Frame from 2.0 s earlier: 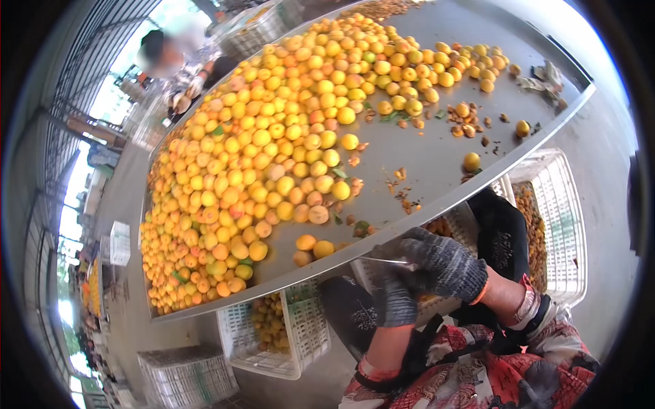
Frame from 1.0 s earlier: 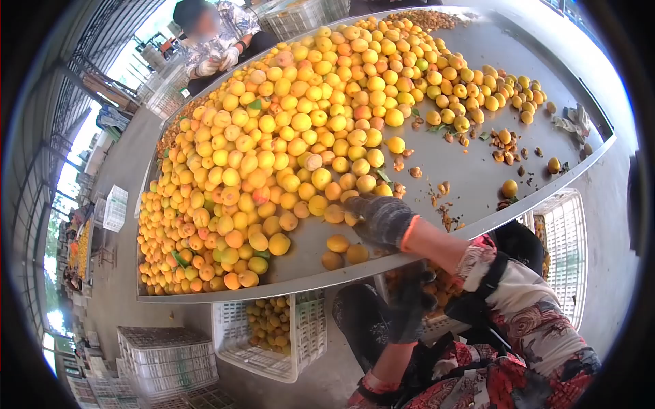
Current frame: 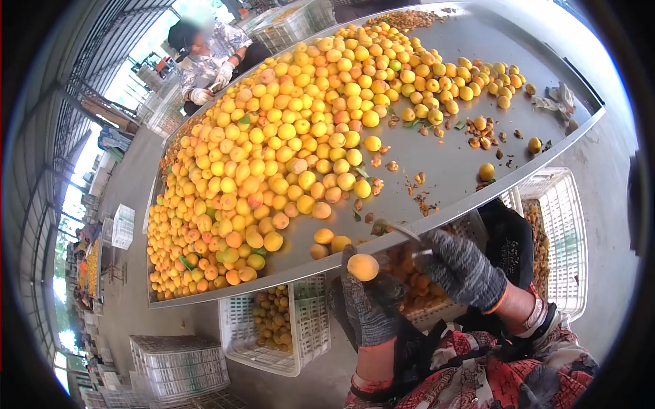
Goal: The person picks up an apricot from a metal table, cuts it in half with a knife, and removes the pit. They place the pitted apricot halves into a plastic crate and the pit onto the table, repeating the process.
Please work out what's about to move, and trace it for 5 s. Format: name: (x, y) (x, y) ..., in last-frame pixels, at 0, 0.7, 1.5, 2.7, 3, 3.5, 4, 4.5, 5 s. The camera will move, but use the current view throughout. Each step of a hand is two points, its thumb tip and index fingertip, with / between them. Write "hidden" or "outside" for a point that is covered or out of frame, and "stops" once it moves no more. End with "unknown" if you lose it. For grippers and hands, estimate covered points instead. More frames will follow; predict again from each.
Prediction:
curved knife: (409, 235) (394, 260) (389, 249) (395, 250) (392, 250) (391, 250) (389, 246) stops
pale orange apricot: (362, 267) (386, 265) (385, 256) (390, 252) (387, 253) (383, 247) stops
left hand: (351, 272)/(360, 249) (377, 272)/(374, 256) (391, 260)/(386, 244) (401, 256)/(382, 246) (386, 258)/(381, 243) (382, 248)/(383, 243) (395, 246)/(386, 240) stops
right hand: (427, 271)/(417, 246) (417, 287)/(407, 260) (410, 287)/(402, 260) (413, 284)/(408, 255) (414, 286)/(405, 257) (414, 283)/(406, 256) (419, 276)/(405, 253) (413, 281)/(404, 255) (418, 278)/(400, 264)

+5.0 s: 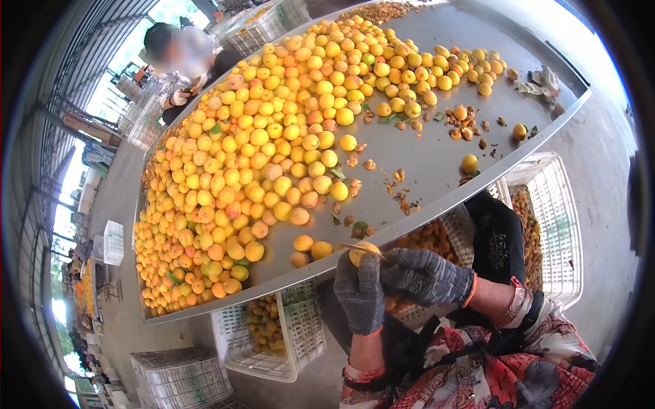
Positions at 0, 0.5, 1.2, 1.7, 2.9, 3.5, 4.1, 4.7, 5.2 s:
curved knife: (368, 251) (377, 255) (371, 255) (367, 255) (365, 246) (369, 258) (412, 250) (419, 252) (426, 267)
pale orange apricot: (364, 255) (370, 251) (369, 249) (368, 254) (365, 261) (377, 260) (427, 267) (418, 267) (363, 273)
left hand: (367, 254)/(359, 247) (357, 253)/(360, 248) (375, 250)/(367, 240) (363, 259)/(363, 248) (374, 261)/(366, 248) (393, 266)/(379, 255) (410, 278)/(409, 259) (397, 268)/(400, 256) (348, 278)/(355, 259)
right hand: (400, 284)/(379, 272) (399, 283)/(385, 263) (401, 280)/(388, 258) (394, 294)/(378, 280) (397, 271)/(386, 255) (411, 294)/(400, 289) (421, 298)/(406, 262) (415, 288)/(407, 265) (415, 300)/(409, 276)

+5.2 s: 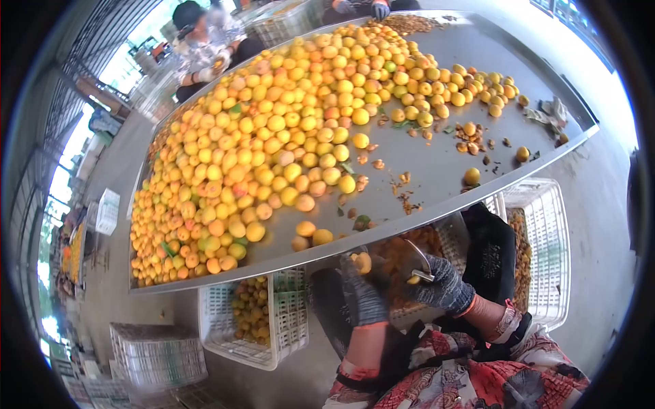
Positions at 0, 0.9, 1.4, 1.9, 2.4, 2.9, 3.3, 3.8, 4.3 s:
curved knife: (423, 262) (427, 257) (494, 179) (477, 204) (427, 194) (474, 195) (399, 266) (407, 261) (413, 251)
pale orange apricot: (361, 263) (388, 255) (395, 265) (401, 266) (409, 275) (400, 273) (403, 275) (407, 279) (397, 265)
left hand: (347, 266)/(355, 249) (382, 261)/(384, 243) (379, 256)/(391, 245) (383, 256)/(389, 247) (421, 275)/(407, 255) (382, 257)/(386, 261) (405, 270)/(400, 269) (406, 284)/(401, 270) (384, 254)/(392, 251)
right hand: (409, 292)/(405, 269) (431, 276)/(428, 268) (460, 210)/(446, 196) (431, 220)/(429, 204) (409, 234)/(401, 221) (432, 232)/(430, 213) (413, 283)/(406, 258) (418, 288)/(414, 265) (403, 272)/(400, 259)

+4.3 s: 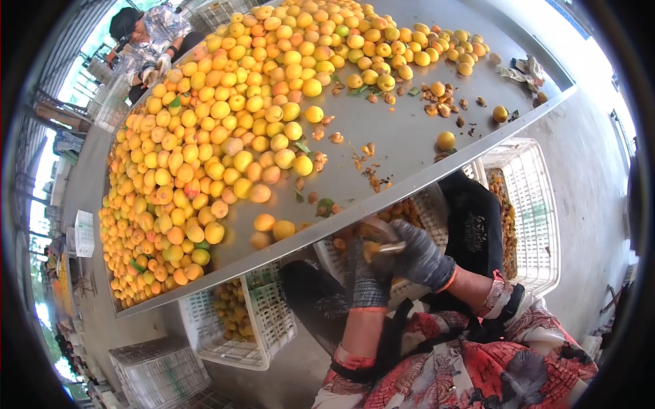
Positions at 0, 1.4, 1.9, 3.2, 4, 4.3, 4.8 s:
curved knife: (387, 234) (275, 120) (271, 214) (310, 253) (308, 245) (315, 241) (317, 234)
yellow apricot: (293, 131) (278, 135) (270, 253) (301, 253) (307, 253) (317, 248) (318, 244)
left hand: (355, 240)/(363, 236) (327, 253)/(330, 237) (248, 266)/(266, 239) (279, 263)/(292, 238) (299, 260)/(310, 235) (305, 256)/(310, 239) (303, 250)/(311, 235)
right hand: (378, 258)/(373, 243) (286, 145)/(281, 125) (295, 251)/(286, 213) (343, 291)/(331, 261) (346, 296)/(324, 268) (356, 282)/(335, 253) (346, 278)/(337, 250)

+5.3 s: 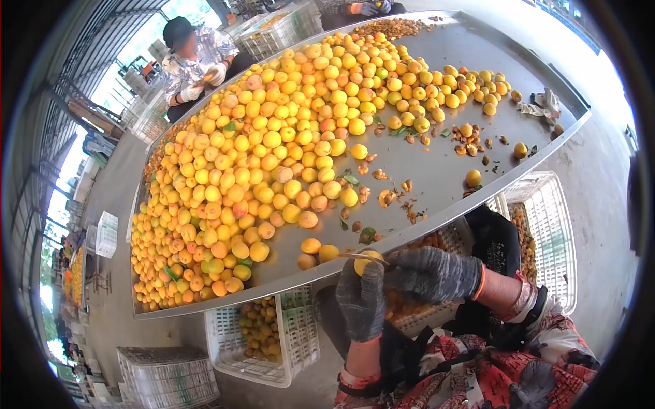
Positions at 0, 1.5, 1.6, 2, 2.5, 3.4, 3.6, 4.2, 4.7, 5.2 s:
curved knife: (368, 258) (435, 218) (436, 218) (436, 225) (428, 237) (477, 203) (481, 210) (452, 206) (463, 210) (439, 221)
yellow apricot: (368, 263) (377, 276) (378, 276) (412, 273) (403, 266) (402, 286) (403, 287) (412, 291) (406, 279) (409, 290)
left hand: (372, 265)/(371, 259) (375, 277)/(379, 253) (408, 279)/(388, 254) (385, 283)/(388, 271) (403, 271)/(395, 256) (375, 280)/(400, 268) (368, 281)/(396, 269) (396, 279)/(387, 268) (403, 269)/(395, 253) (429, 279)/(419, 250)
right hand: (403, 291)/(382, 278) (435, 267)/(420, 246) (436, 266)/(420, 246) (440, 263)/(422, 251) (423, 276)/(414, 253) (430, 237)/(425, 225) (448, 237)/(436, 224) (419, 244)/(412, 237) (418, 241)/(413, 228) (402, 264)/(395, 245)

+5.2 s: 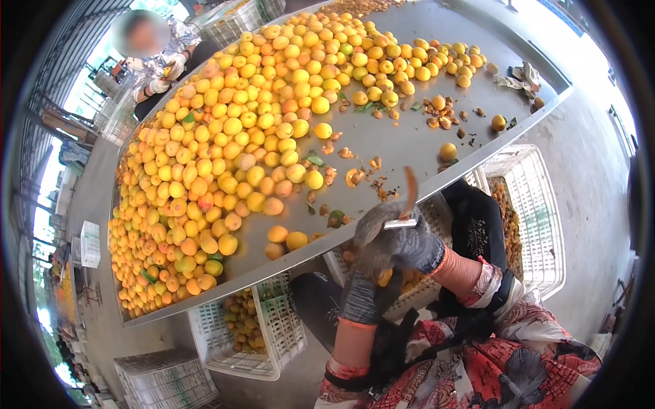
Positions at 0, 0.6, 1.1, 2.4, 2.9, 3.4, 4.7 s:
curved knife: (409, 201) (404, 201) (429, 210) (364, 259) (368, 261) (376, 269) (352, 150)
yellow apricot: (383, 276) (379, 274) (368, 263) hidden hidden hidden hidden
left hand: (404, 263)/(391, 232) (396, 255)/(385, 235) (390, 258)/(370, 235) (355, 268)/(335, 252) (365, 269)/(359, 253) (376, 260)/(371, 246) (361, 280)/(374, 264)
right hand: (370, 251)/(361, 230) (370, 245)/(361, 231) (367, 251)/(365, 232) (367, 271)/(353, 259) (380, 286)/(363, 264) (379, 286)/(364, 272) (371, 164)/(363, 159)

